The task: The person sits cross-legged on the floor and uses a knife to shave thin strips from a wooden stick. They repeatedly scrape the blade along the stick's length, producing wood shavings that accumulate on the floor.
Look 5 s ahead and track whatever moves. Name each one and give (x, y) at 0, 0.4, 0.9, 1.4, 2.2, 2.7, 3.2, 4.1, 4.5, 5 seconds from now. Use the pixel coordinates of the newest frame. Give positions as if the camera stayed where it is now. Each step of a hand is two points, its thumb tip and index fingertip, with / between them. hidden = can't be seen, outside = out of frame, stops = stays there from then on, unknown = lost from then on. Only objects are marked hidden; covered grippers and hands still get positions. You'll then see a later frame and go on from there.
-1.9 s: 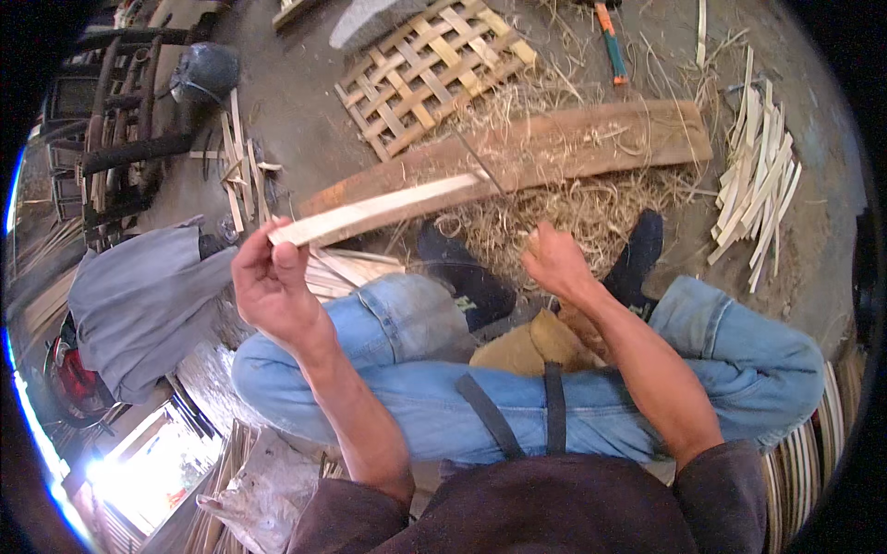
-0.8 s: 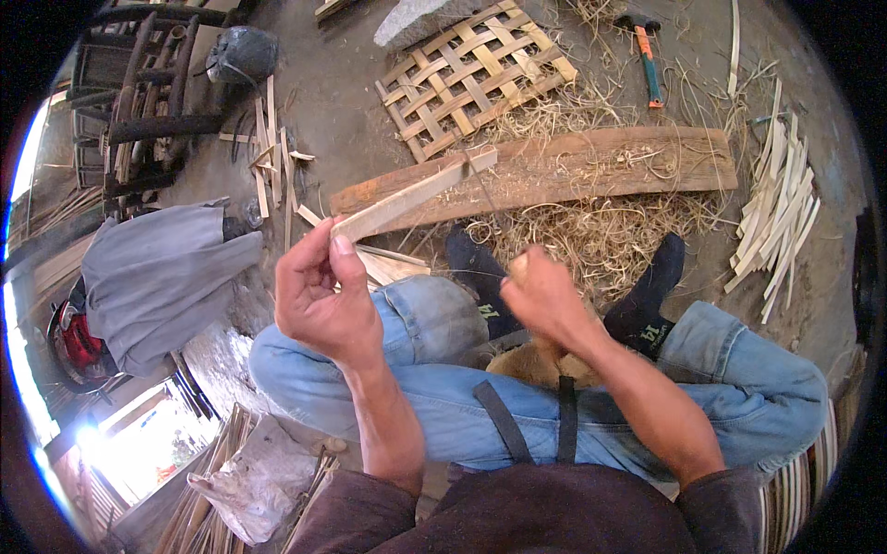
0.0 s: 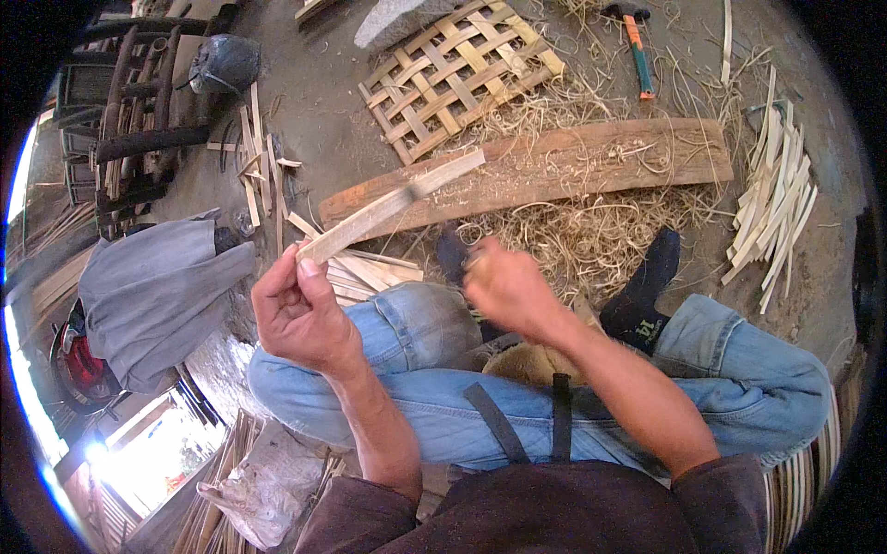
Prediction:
pale flat bamboo strip: (392, 204) (388, 203) (383, 208) (375, 213) (375, 211) (379, 208) (376, 211) (383, 215) (382, 208) (382, 202)
long knife with wooden handle: (446, 227) (468, 196) (511, 197) (488, 206) (436, 235) (500, 200) (502, 202) (412, 257) (494, 209) (516, 200)
left hand: (302, 259)/(287, 251) (289, 262)/(277, 255) (285, 258)/(274, 250) (290, 262)/(291, 239) (292, 259)/(292, 237) (288, 258)/(288, 237) (288, 259)/(288, 238) (291, 250)/(290, 240) (274, 244)/(277, 232) (274, 236)/(277, 226)
right hand: (471, 281)/(482, 258) (500, 260)/(507, 250) (528, 243)/(543, 234) (506, 261)/(522, 248) (457, 293)/(469, 267) (510, 249)/(523, 240) (515, 252)/(531, 240) (463, 308)/(476, 284) (519, 260)/(532, 248) (533, 251)/(544, 238)

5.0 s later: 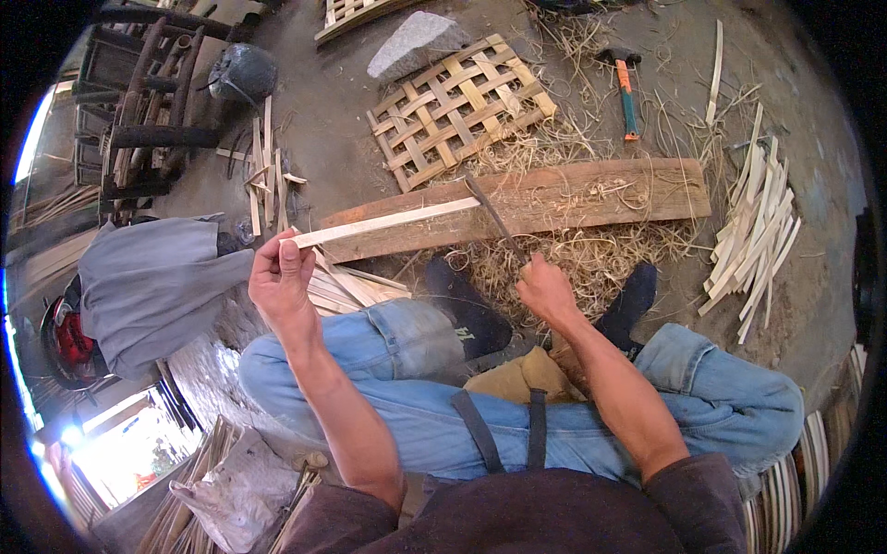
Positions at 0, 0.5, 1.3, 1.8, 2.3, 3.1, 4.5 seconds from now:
long knife with wooden handle: (504, 231) (514, 230) (430, 250) (479, 230) (498, 227) (459, 237) (412, 257)
left hand: (283, 239)/(285, 232) (290, 238)/(294, 237) (310, 244)/(305, 256) (308, 243)/(302, 255) (305, 240)/(301, 253) (302, 258)/(294, 233) (305, 252)/(304, 255)
right hand: (517, 280)/(529, 268) (526, 277)/(540, 265) (458, 307)/(472, 283) (494, 280)/(508, 266) (521, 274)/(534, 264) (459, 305)/(477, 294) (447, 311)/(454, 285)

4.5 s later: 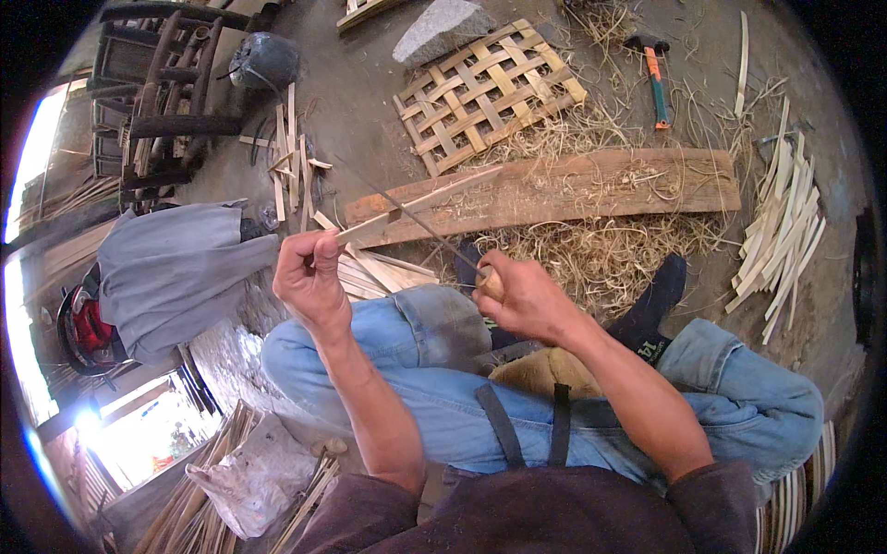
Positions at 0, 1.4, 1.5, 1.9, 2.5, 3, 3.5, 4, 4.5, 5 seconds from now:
long knife with wooden handle: (441, 241) (398, 264) (427, 248) (419, 264) (441, 251) (488, 221) (513, 219) (497, 218) (419, 255) (532, 222)
left hand: (330, 235)/(329, 238) (341, 239)/(327, 232) (344, 237)/(325, 230) (343, 244)/(322, 234) (341, 233)/(317, 217) (340, 232)/(317, 214) (327, 228)/(309, 214) (324, 220)/(318, 232) (327, 223)/(323, 238) (321, 226)/(326, 228)
right hand: (476, 297)/(484, 271) (462, 323)/(474, 291) (467, 322)/(475, 285) (475, 330)/(487, 297) (493, 314)/(503, 283) (509, 274)/(521, 257) (529, 265)/(542, 256) (513, 275)/(528, 263) (468, 307)/(483, 291) (544, 270)/(557, 261)

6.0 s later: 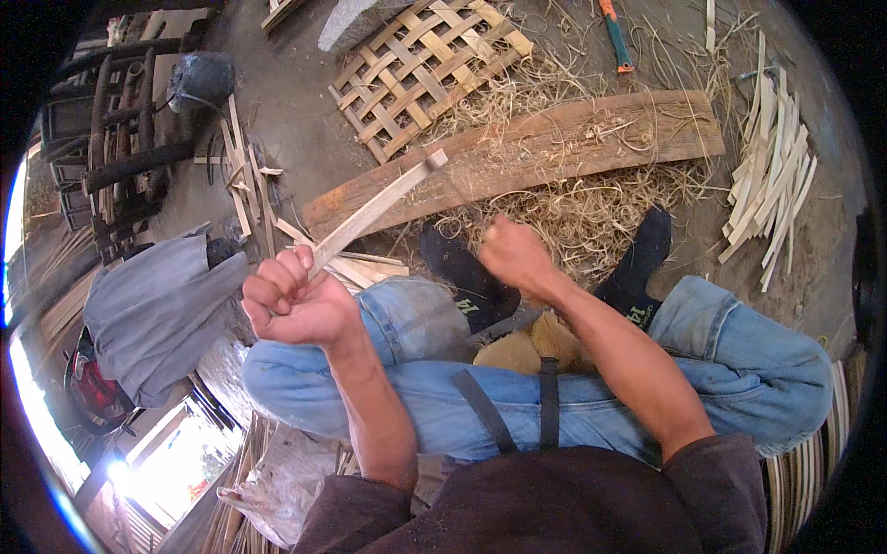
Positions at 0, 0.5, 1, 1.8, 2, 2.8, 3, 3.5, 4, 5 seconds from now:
pale flat bamboo strip: (370, 212) (364, 216) (360, 230) (346, 229) (362, 229) (345, 234) (342, 229) (343, 236) (341, 229) (343, 228)
long knife with wooden handle: (467, 205) (455, 206) (457, 216) (478, 199) (484, 207) (457, 198) (444, 210) (338, 304) (483, 204) (453, 205)
left hand: (240, 302)/(280, 310) (239, 300)/(275, 310) (241, 299)/(275, 310) (227, 306)/(254, 316) (242, 290)/(270, 297) (245, 285)/(259, 283) (240, 281)/(252, 256) (258, 296)/(258, 270) (245, 285)/(251, 268) (230, 275)/(235, 267)
right hand: (478, 254)/(486, 237) (481, 250)/(495, 237) (481, 263)/(489, 245) (502, 246)/(516, 234) (493, 254)/(506, 240) (492, 252)/(507, 238) (469, 274)/(487, 257) (403, 365)/(410, 326) (501, 253)/(515, 241) (478, 260)/(494, 243)

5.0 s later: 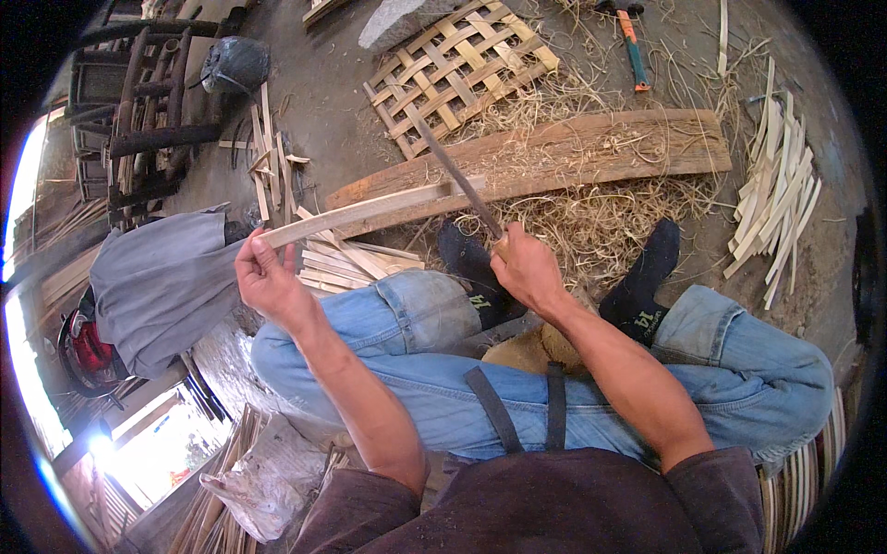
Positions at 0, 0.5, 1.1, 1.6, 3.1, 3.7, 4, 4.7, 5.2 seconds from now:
pale flat bamboo strip: (371, 208) (372, 210) (374, 208) (384, 222) (375, 229) (383, 222) (380, 223) stops
long knife with wooden handle: (477, 202) (481, 218) (519, 202) (459, 249) (511, 220) (501, 220) (501, 214) (510, 219) (512, 219)
left hand: (255, 238)/(259, 232) (258, 236)/(264, 232) (261, 240)/(268, 234) (267, 257)/(280, 262) (264, 265)/(283, 268) (267, 265)/(287, 272) stops
right hand: (496, 256)/(512, 242) (508, 262)/(522, 251) (522, 247)/(539, 238) (484, 275)/(498, 266) (527, 254)/(539, 243) (505, 261)/(515, 250) (516, 258)/(528, 248) (514, 252)/(528, 240) (524, 258)/(538, 244)

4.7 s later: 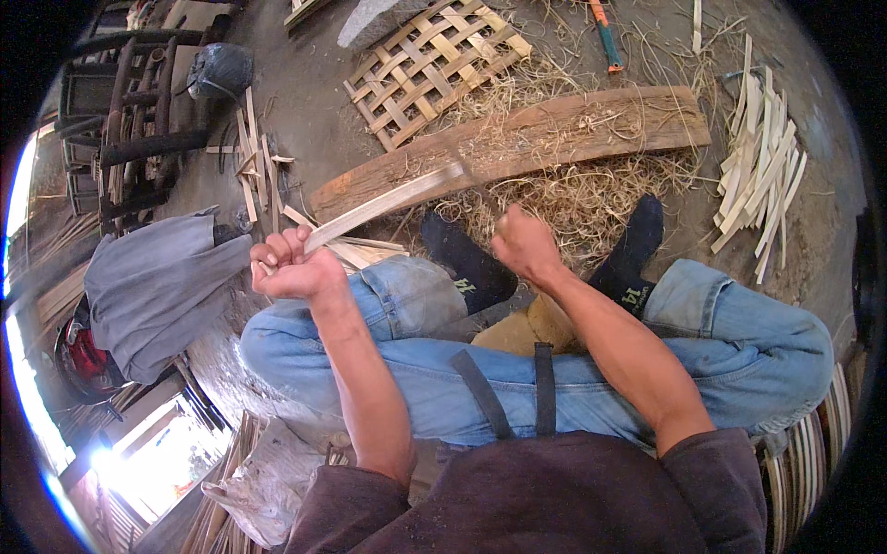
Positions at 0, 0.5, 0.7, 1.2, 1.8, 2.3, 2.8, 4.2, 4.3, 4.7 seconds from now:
pale flat bamboo strip: (360, 215) (357, 217) (356, 218) (360, 222) (367, 201) (397, 197) (465, 74) (549, 262) (535, 264) (519, 235)
long knife with wooden handle: (491, 205) (494, 205) (487, 204) (457, 227) (496, 197) (521, 145) (639, 54) (634, 113) (613, 115) (692, 67)
left hand: (248, 265)/(269, 268) (251, 262)/(269, 268) (246, 267)/(264, 275) (254, 268)/(267, 273) (228, 281)/(231, 278) (260, 257)/(277, 223) (412, 201)/(432, 212) (527, 283)/(549, 280) (527, 276)/(552, 279) (513, 257)/(528, 264)
right hand: (497, 238)/(510, 225) (508, 243)/(521, 229) (503, 244)/(516, 232) (482, 257)/(492, 245) (523, 229)/(532, 216) (491, 165)/(501, 170) (579, 59)/(600, 65) (586, 164)/(604, 132) (570, 180)/(590, 138) (675, 113)/(687, 97)

